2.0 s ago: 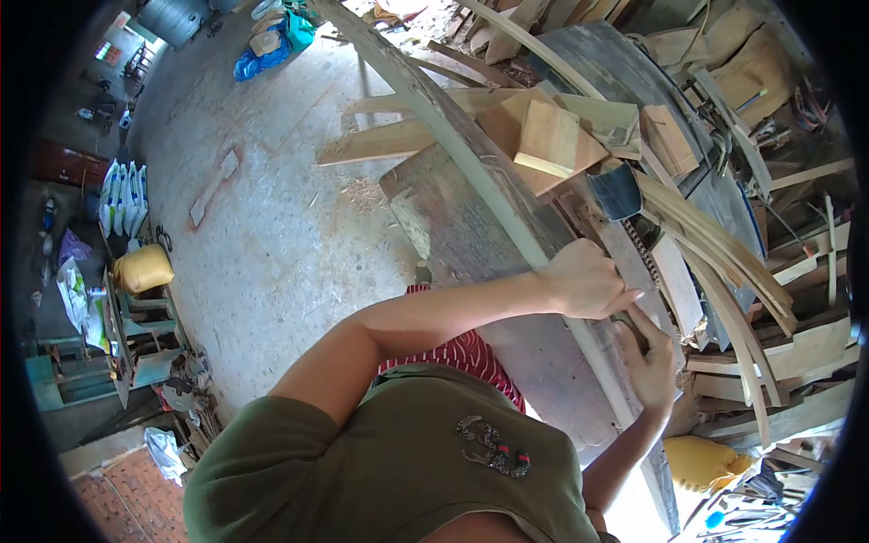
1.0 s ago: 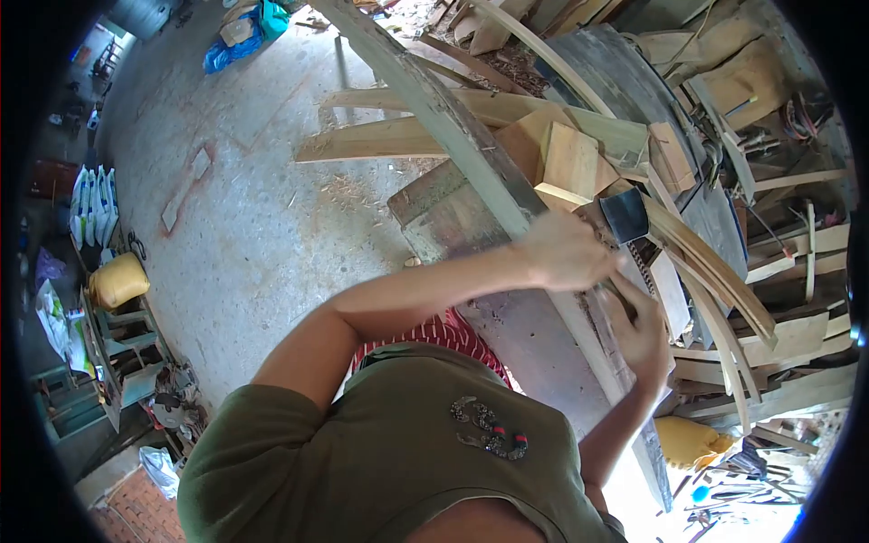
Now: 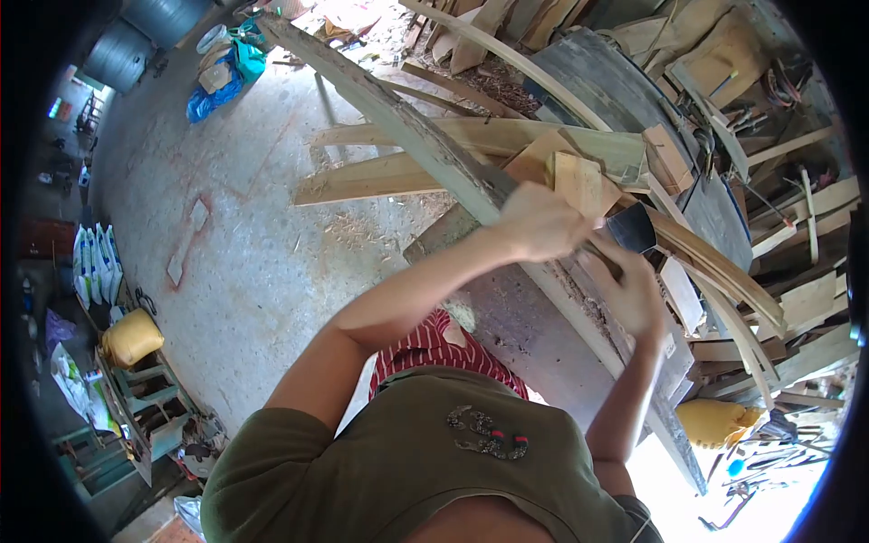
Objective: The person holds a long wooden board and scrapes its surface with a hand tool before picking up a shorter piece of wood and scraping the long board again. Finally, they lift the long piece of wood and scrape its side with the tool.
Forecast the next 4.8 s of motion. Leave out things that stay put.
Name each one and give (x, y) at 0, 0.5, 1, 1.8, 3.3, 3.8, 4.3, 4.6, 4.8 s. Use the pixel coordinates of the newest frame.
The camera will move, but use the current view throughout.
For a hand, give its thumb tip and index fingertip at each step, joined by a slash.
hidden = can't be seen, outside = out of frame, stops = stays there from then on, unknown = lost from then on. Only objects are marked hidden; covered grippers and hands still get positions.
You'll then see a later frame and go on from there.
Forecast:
flat metal scraping blade with dark handle: (557, 225) (510, 191) (475, 149) (490, 169) (586, 303) (593, 311) (603, 310) (582, 277) (607, 308)
left hand: (592, 222)/(555, 241) (548, 187)/(523, 199) (522, 142)/(481, 169) (533, 169)/(492, 186) (621, 297)/(572, 309) (623, 318)/(590, 328) (632, 318)/(605, 320) (616, 284)/(586, 289) (640, 306)/(609, 311)
right hand: (585, 254)/(587, 234) (541, 223)/(546, 202) (509, 179)/(515, 166) (518, 202)/(524, 187) (607, 331)/(608, 308) (622, 351)/(624, 331) (628, 344)/(631, 322) (609, 324)/(616, 300) (630, 336)/(635, 312)

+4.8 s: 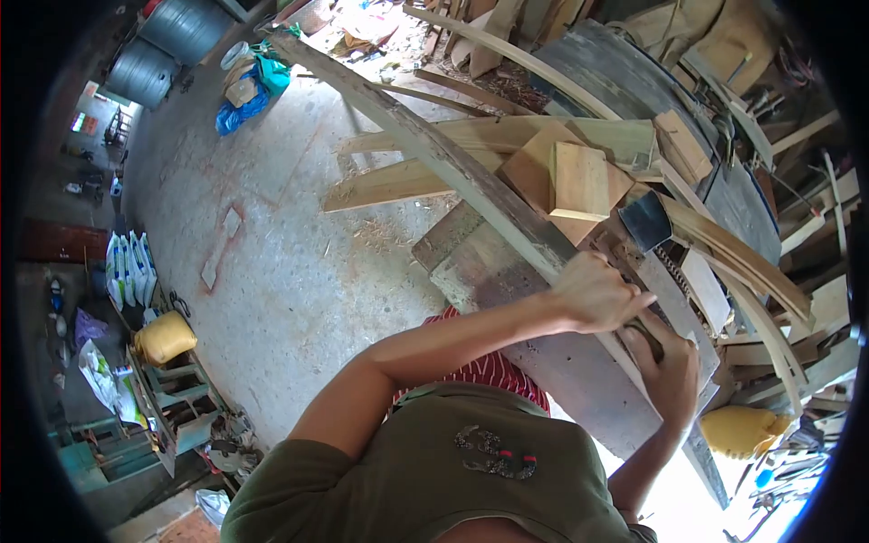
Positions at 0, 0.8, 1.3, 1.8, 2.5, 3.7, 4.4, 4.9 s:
flat metal scraping blade with dark handle: (607, 299) (581, 272) (575, 257) (572, 242) (487, 169) (431, 131) (406, 105) (398, 99)
left hand: (644, 296)/(613, 303) (617, 268)/(577, 278) (610, 244)/(574, 257) (608, 235)/(577, 252) (528, 170)/(505, 188) (472, 123)/(439, 155) (442, 90)/(409, 127) (429, 85)/(409, 117)
right hand: (630, 328)/(637, 302) (604, 311)/(614, 281) (597, 293)/(606, 261) (584, 272)/(599, 242) (514, 201)/(521, 176) (449, 155)/(465, 141) (418, 124)/(433, 111) (407, 113)/(419, 97)

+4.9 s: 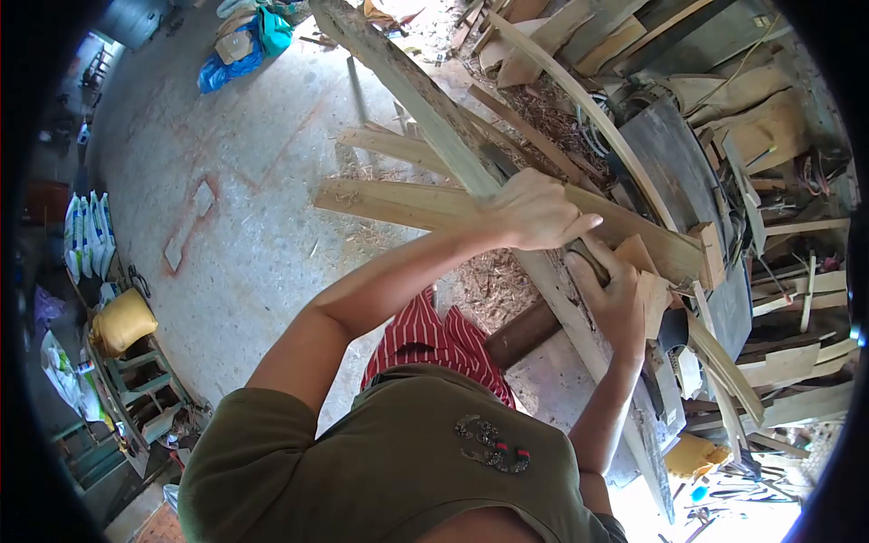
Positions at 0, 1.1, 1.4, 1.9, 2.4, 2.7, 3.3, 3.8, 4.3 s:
flat metal scraping blade with dark handle: (549, 214) (549, 213) (483, 133) (469, 110) (459, 100) (434, 81) (439, 89) (455, 101) (465, 107)
left hand: (593, 220)/(546, 232) (580, 213)/(537, 230) (526, 142)/(496, 158) (506, 113)/(493, 125) (502, 110)/(457, 128) (476, 88)/(436, 103) (476, 91)/(444, 104) (504, 111)/(465, 131) (516, 112)/(468, 138)
right hand: (574, 262)/(581, 234) (579, 252)/(585, 221) (516, 169)/(524, 146) (489, 132)/(501, 116) (477, 121)/(490, 104) (450, 106)/(467, 88) (457, 114)/(480, 105) (474, 125)/(488, 122) (484, 131)/(497, 120)

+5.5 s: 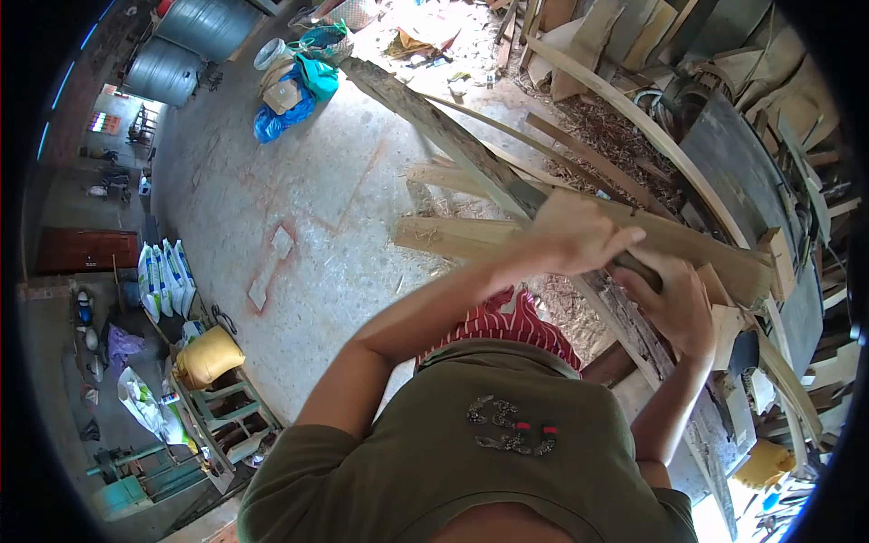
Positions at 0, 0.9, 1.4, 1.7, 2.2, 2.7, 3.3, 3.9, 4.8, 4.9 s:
flat metal scraping blade with dark handle: (587, 233) (620, 273) (631, 299) (581, 252) (577, 273) (573, 279) (558, 264) (519, 223) (556, 283) (562, 281)
left hand: (640, 231)/(584, 254) (672, 277)/(618, 286) (675, 307)/(625, 318) (631, 255)/(600, 259) (625, 289)/(603, 288) (615, 301)/(593, 290) (605, 284)/(586, 282) (565, 233)/(538, 239) (597, 291)/(582, 286) (605, 297)/(579, 292)
right hand: (619, 276)/(620, 254) (646, 315)/(648, 291) (659, 349)/(664, 321) (620, 306)/(630, 272) (613, 330)/(623, 303) (608, 342)/(614, 315) (584, 327)/(591, 297) (539, 282)/(547, 246) (568, 340)/(584, 309) (575, 336)/(590, 307)

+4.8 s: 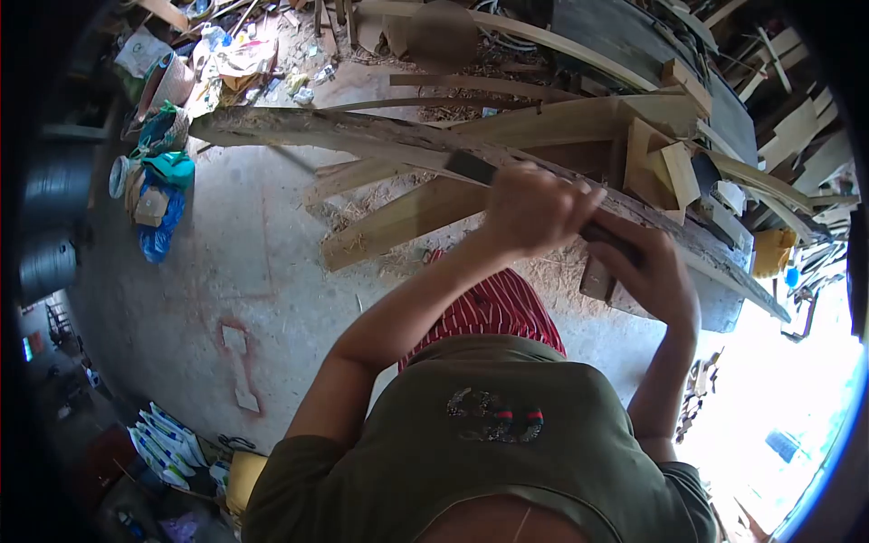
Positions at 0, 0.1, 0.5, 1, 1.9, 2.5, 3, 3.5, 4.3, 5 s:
flat metal scraping blade with dark handle: (543, 206) (546, 202) (617, 226) (630, 219) (553, 190) (592, 205) (653, 231) (641, 222) (591, 192) (315, 123)
left hand: (584, 193)/(564, 197) (592, 194)/(561, 204) (652, 221)/(628, 228) (659, 209)/(637, 215) (582, 167)/(551, 186) (632, 196)/(598, 205) (680, 219)/(643, 239) (671, 218)/(635, 235) (630, 169)/(588, 204) (357, 78)/(339, 135)
right hand: (592, 250)/(584, 215) (594, 243)/(589, 210) (658, 266)/(654, 234) (667, 250)/(662, 217) (601, 223)/(590, 195) (639, 241)/(633, 220) (683, 265)/(678, 239) (677, 260)/(672, 233) (639, 220)/(628, 195) (359, 136)/(353, 106)

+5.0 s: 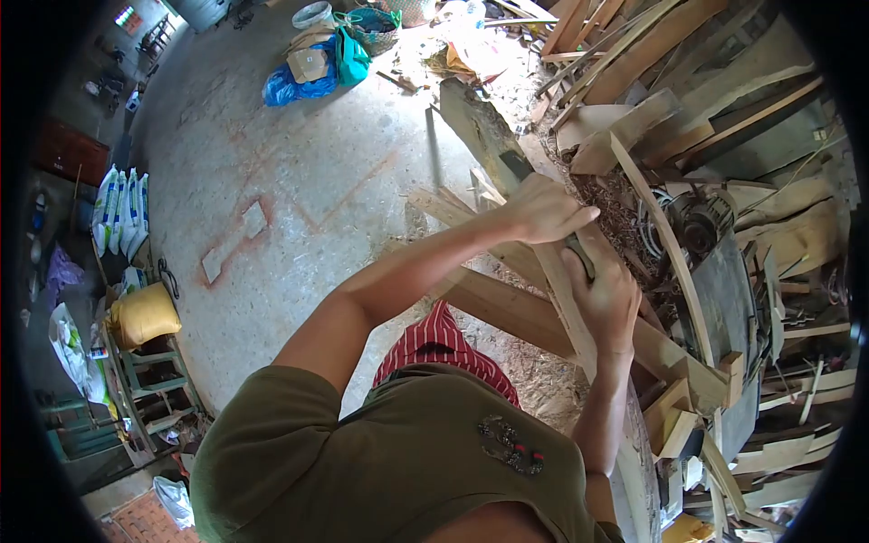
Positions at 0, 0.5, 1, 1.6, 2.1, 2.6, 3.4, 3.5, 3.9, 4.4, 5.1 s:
flat metal scraping blade with dark handle: (551, 213) (558, 222) (551, 213) (536, 215) (518, 169) (515, 180) (524, 186) (507, 159) (504, 146) (511, 150) (528, 205)
left hand: (599, 219)/(550, 233) (601, 239)/(554, 240) (574, 195)/(566, 202) (456, 71)/(464, 82) (454, 72)/(465, 84) (451, 70)/(464, 83) (451, 70)/(464, 82) (451, 69)/(465, 83) (434, 69)/(446, 85) (435, 69)/(451, 89) (435, 66)/(453, 84)
right hand: (575, 262)/(586, 238) (574, 264)/(585, 242) (565, 267)/(578, 234) (545, 267)/(549, 222) (523, 228)/(525, 182) (517, 235)/(524, 190) (522, 241)/(533, 195) (513, 217)/(520, 171) (511, 195)/(513, 151) (520, 200)/(522, 155) (533, 251)/(536, 210)

